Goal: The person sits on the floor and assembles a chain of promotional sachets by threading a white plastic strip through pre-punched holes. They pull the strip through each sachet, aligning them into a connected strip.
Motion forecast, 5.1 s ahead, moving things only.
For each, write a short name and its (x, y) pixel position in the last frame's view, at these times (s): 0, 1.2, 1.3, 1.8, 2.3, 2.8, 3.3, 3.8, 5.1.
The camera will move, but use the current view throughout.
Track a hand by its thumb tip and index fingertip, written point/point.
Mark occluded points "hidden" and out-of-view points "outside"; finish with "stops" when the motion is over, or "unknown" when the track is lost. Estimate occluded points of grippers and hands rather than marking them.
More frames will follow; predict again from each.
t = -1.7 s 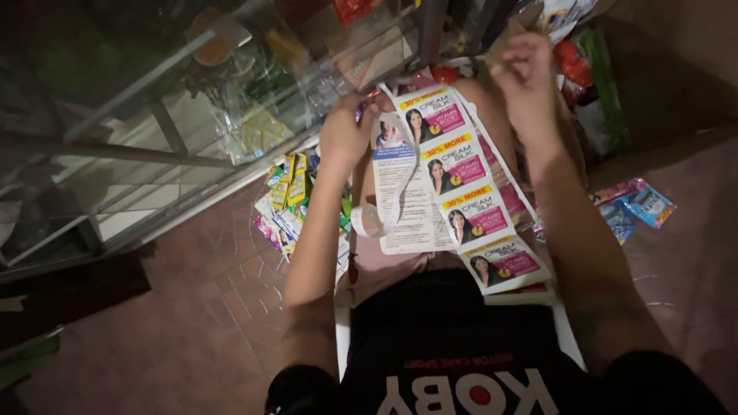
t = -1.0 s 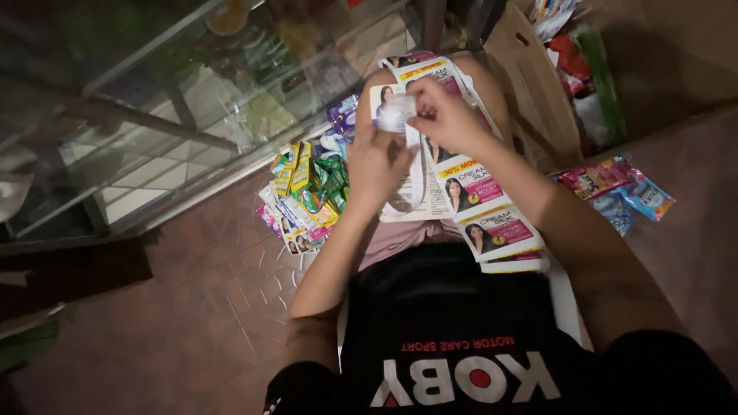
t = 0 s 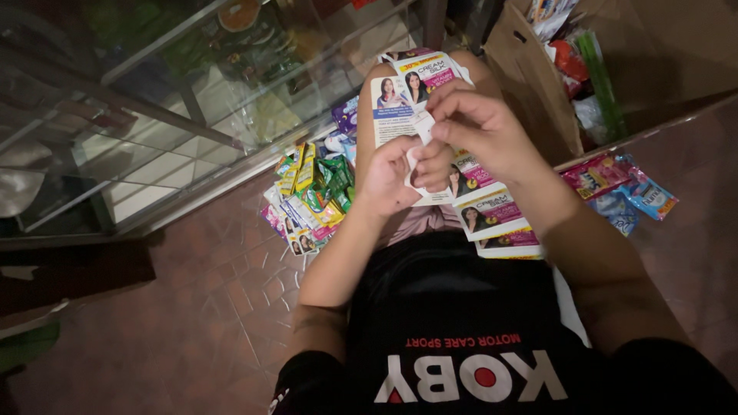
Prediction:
white label strip: (422, 129) (452, 177) (434, 191) (417, 189) stops
Cream Silk sachet strip: (470, 167) (470, 167) (470, 167) (470, 167) (470, 167) (474, 180) (485, 168) (459, 119) (436, 109)
left hand: (418, 138)/(415, 154) (446, 192)/(451, 176) (451, 202)/(455, 181) (461, 170)/(472, 157) (468, 177)/(472, 167) (459, 228)/(450, 231) (437, 136)/(446, 119) (427, 68)/(435, 73) (387, 64)/(381, 54)
right hand: (439, 129)/(439, 124) (474, 162)/(481, 159) (490, 161)/(496, 159) (496, 174)/(495, 155) (496, 168)/(500, 166) (495, 202)/(508, 170) unknown

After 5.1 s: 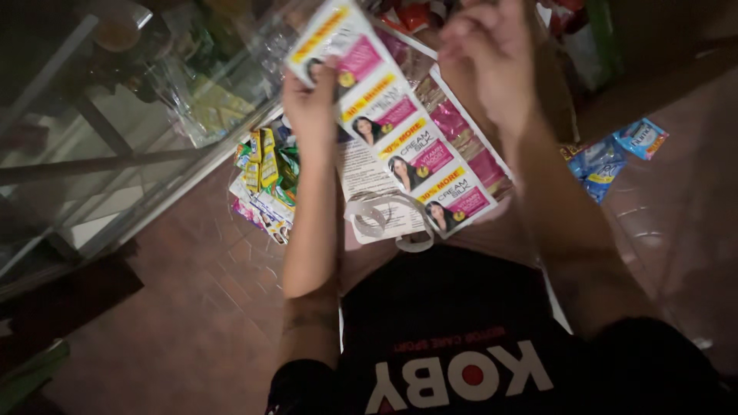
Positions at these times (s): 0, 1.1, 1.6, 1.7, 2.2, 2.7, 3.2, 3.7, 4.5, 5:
white label strip: (390, 219) (390, 219) (393, 203) (408, 210) (380, 185) (361, 150) (368, 141) (421, 180) (352, 136) (363, 151)
Cream Silk sachet strip: (394, 129) (407, 174) (428, 150) (434, 146) stops
ballpoint pen: hidden hidden hidden hidden (441, 234) (515, 143) (453, 178) (520, 119) (426, 177) (433, 155)
left hand: (331, 58)/(322, 45) (375, 141)/(361, 128) (396, 180)/(401, 172) (391, 176)/(399, 169) (368, 153)/(358, 146) (347, 116)/(350, 119) (345, 117)/(356, 98) (391, 220)/(396, 224) (363, 139)/(357, 101) (374, 162)/(378, 149)
right hand: (461, 30)/outside (427, 223)/(419, 184) (442, 172)/(444, 153) (443, 194)/(454, 188) (464, 247)/(472, 239) (453, 170)/(447, 162) (387, 188)/(396, 181) (456, 118)/(457, 117) (370, 169)/(388, 147) (382, 155)/(394, 135)

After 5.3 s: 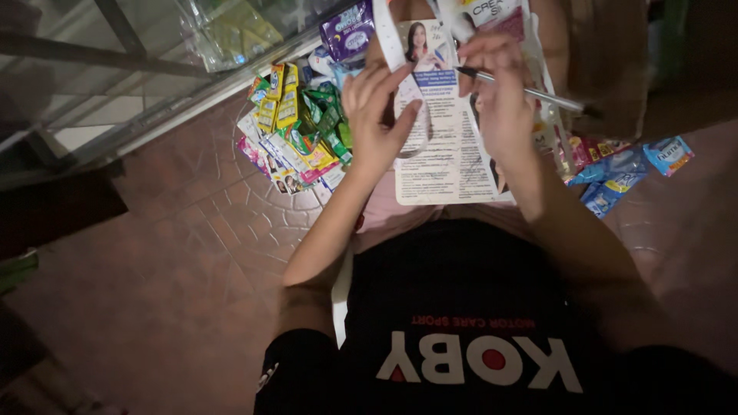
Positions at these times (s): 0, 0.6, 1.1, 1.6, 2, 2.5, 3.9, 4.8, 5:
white label strip: (404, 83) (409, 94) (408, 101) (409, 98) (405, 86) (411, 81) (394, 30) (402, 80) (404, 90)
ballpoint pen: (525, 90) (484, 78) (473, 97) (478, 90) (441, 174) (464, 157) (611, 81) (475, 99) (491, 92)
left hand: (418, 107)/(407, 73) (420, 121)/(408, 74) (420, 124)/(410, 77) (415, 122)/(408, 75) (412, 109)/(400, 57) (416, 105)/(405, 53) (438, 98)/(407, 42) (411, 93)/(387, 31) (422, 106)/(394, 39)
right hand: (486, 63)/(470, 62) (426, 78)/(451, 93) (419, 85)/(443, 100) (449, 70)/(435, 85) (413, 136)/(419, 127) (449, 99)/(461, 90) (601, 41)/(555, 32) (420, 91)/(440, 62) (449, 68)/(446, 59)

